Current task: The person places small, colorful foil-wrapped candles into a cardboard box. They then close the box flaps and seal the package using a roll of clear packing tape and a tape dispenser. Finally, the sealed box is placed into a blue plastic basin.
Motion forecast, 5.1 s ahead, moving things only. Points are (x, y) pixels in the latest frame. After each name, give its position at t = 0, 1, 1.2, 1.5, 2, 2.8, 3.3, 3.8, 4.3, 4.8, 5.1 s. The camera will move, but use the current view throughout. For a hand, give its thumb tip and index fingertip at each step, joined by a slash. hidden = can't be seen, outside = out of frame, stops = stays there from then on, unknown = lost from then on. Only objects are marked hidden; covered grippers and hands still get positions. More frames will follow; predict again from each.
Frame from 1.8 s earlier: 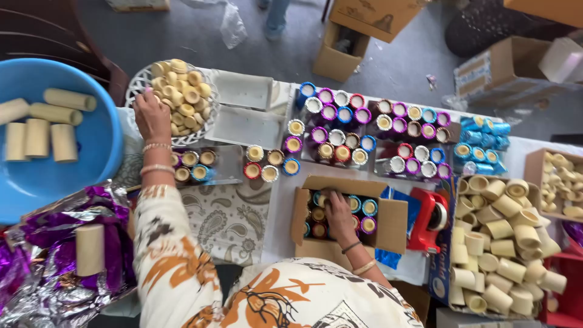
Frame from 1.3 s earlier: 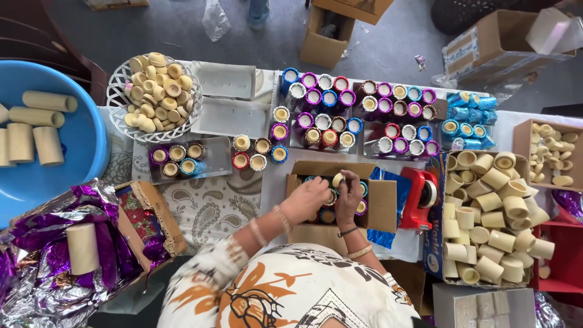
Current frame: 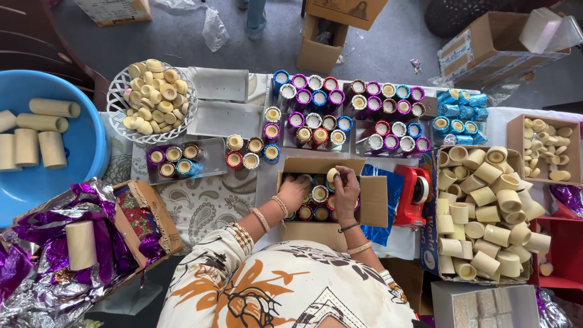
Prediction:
blue foil-wrapped candle: (186, 168) (186, 168) (186, 168) (186, 168) (186, 168) (186, 168) (191, 164) (198, 160) (325, 210) stops
small round cream cap: (332, 175) (295, 182) (231, 155) (137, 117) hidden hidden hidden hidden hidden hidden hidden
left hand: (304, 195)/(306, 189) (299, 183)/(297, 176) (236, 151)/(236, 147) (156, 122)/(137, 111) (187, 155)/(184, 148) (194, 171)/(183, 150) (196, 166)/(178, 148) (205, 164)/(188, 142) (315, 215)/(335, 195) (328, 210)/(338, 206) (327, 206)/(338, 200)
right hand: (336, 175)/(337, 168) (305, 186)/(305, 179) (316, 184)/(314, 179) (327, 183)/(326, 179) (311, 204)/(312, 187) (323, 204)/(329, 185) (325, 222)/(328, 220) (312, 229)/(311, 208) (291, 241)/(283, 226) (333, 230)/(334, 228) (330, 221)/(334, 215)

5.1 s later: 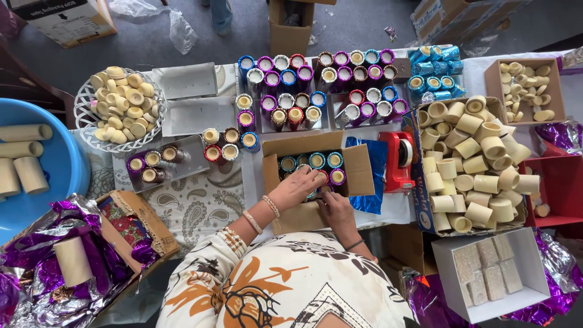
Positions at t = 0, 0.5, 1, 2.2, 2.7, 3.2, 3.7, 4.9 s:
blue foil-wrapped candle: (312, 194) (300, 189) (298, 191) (309, 189) (307, 189) (302, 192) stops
brown foil-wrapped candle: (151, 175) (151, 175) (151, 175) (296, 185) hidden hidden hidden hidden
left hand: (312, 187)/(322, 180) (261, 191)/(264, 185) (225, 174)/(221, 171) (293, 200)/(303, 176) (296, 190)/(300, 172) (286, 192)/(286, 188) stops
right hand: (319, 202)/(321, 196) (298, 198)/(307, 180) (296, 199)/(308, 185) (304, 198)/(313, 179) (304, 203)/(311, 180) (306, 201)/(311, 182) (306, 205)/(310, 186) (299, 194)/(299, 186)

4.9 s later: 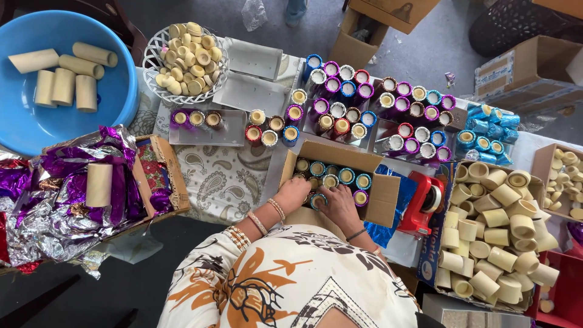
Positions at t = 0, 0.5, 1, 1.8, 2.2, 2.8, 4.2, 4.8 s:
brown foil-wrapped candle: (213, 119) (213, 119) (213, 119) (213, 119) (209, 114) (255, 140) hidden hidden
left hand: (302, 193)/(305, 190) (315, 198)/(312, 192) (310, 194)/(311, 192) (312, 193)/(312, 185) (222, 121)/(216, 107) (259, 150)/(254, 126) (314, 172)/(319, 168) (314, 171)/(320, 165)
right hand: (318, 201)/(320, 193) (340, 200)/(336, 195) (335, 199)/(334, 196) (327, 204)/(329, 196) (323, 201)/(324, 195) (362, 208)/(364, 204) (333, 195)/(337, 174) (328, 183)/(340, 166)

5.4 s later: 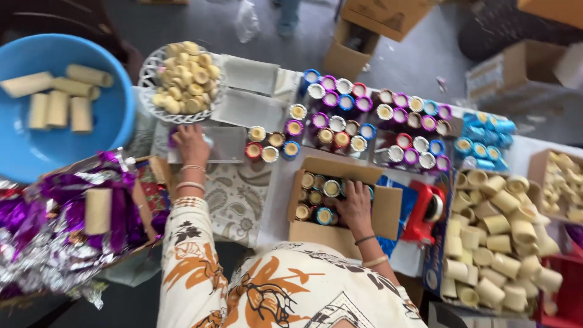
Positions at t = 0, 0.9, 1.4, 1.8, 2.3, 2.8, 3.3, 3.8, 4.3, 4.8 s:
purple foil-wrapped candle: (189, 137) (335, 206) hidden hidden hidden hidden hidden hidden hidden hidden
purple foil-wrapped candle: (173, 138) (173, 138) (173, 138) (173, 138) (173, 138) (173, 138) (173, 138) (187, 136) (296, 181) (321, 200)
clear plastic tray: (208, 145) (208, 145) (208, 145) (208, 145) (208, 145) (208, 145) (208, 145) (213, 143) (222, 143) (222, 143)
left hand: (201, 136)/(197, 128) (334, 215)/(340, 191) (326, 205)/(341, 189) (328, 206)/(340, 189) (332, 201)/(334, 180) (315, 195)/(321, 183) (246, 157)/(243, 156) (191, 139)/(179, 127) (297, 191)/(298, 172) (315, 205)/(326, 188)
right hand: (331, 200)/(345, 181) (347, 208)/(345, 202) (325, 216)/(330, 208) (327, 216)/(332, 207) (340, 204)/(343, 199) (336, 204)/(341, 190) (306, 214)/(312, 187) (297, 233)/(291, 209) (301, 230)/(296, 209) (326, 217)/(324, 213)

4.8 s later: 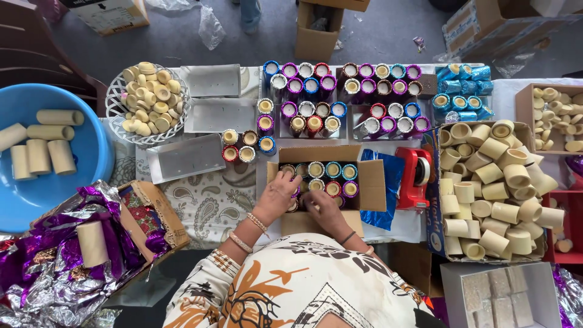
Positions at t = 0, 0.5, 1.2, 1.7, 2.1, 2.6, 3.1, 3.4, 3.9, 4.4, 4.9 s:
left hand: (293, 198)/(299, 178) (293, 197)/(299, 180) (301, 202)/(299, 179) (288, 191)/(292, 178) (286, 190)/(291, 181) (287, 191)/(293, 182) (284, 193)/(288, 185) (282, 194)/(288, 187) (313, 200)/(319, 190) (308, 201)/(323, 189) (308, 204)/(322, 189)
right hand: (305, 207)/(302, 203) (299, 192)/(302, 176) (297, 188)/(301, 182) (298, 187)/(302, 183) (294, 186)/(297, 176) (294, 193)/(295, 175) (337, 175)/(337, 172) (351, 188)/(350, 184) (330, 201)/(331, 180) (335, 208)/(331, 208) (331, 207)/(327, 205)

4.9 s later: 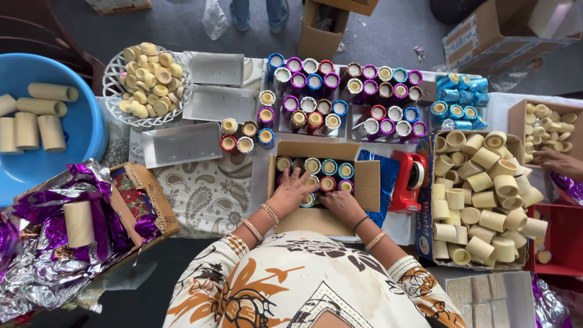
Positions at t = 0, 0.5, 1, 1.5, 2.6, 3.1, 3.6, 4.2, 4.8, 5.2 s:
left hand: (304, 197)/(319, 184) (302, 195)/(320, 182) (303, 195)/(316, 179) (308, 194)/(320, 179) (292, 195)/(287, 171) (289, 195)/(281, 170) (288, 195)/(277, 169) (257, 134)/(255, 125) (259, 140)/(253, 137) (291, 208)/(293, 180)
right hand: (327, 202)/(323, 201) (326, 199)/(324, 202) (329, 203)/(324, 200) (321, 190)/(335, 176) (401, 122)/(403, 124) (398, 119)/(401, 117) (366, 142)/(368, 134) (382, 169)/(394, 156) (368, 189)/(384, 178) (331, 195)/(338, 179)

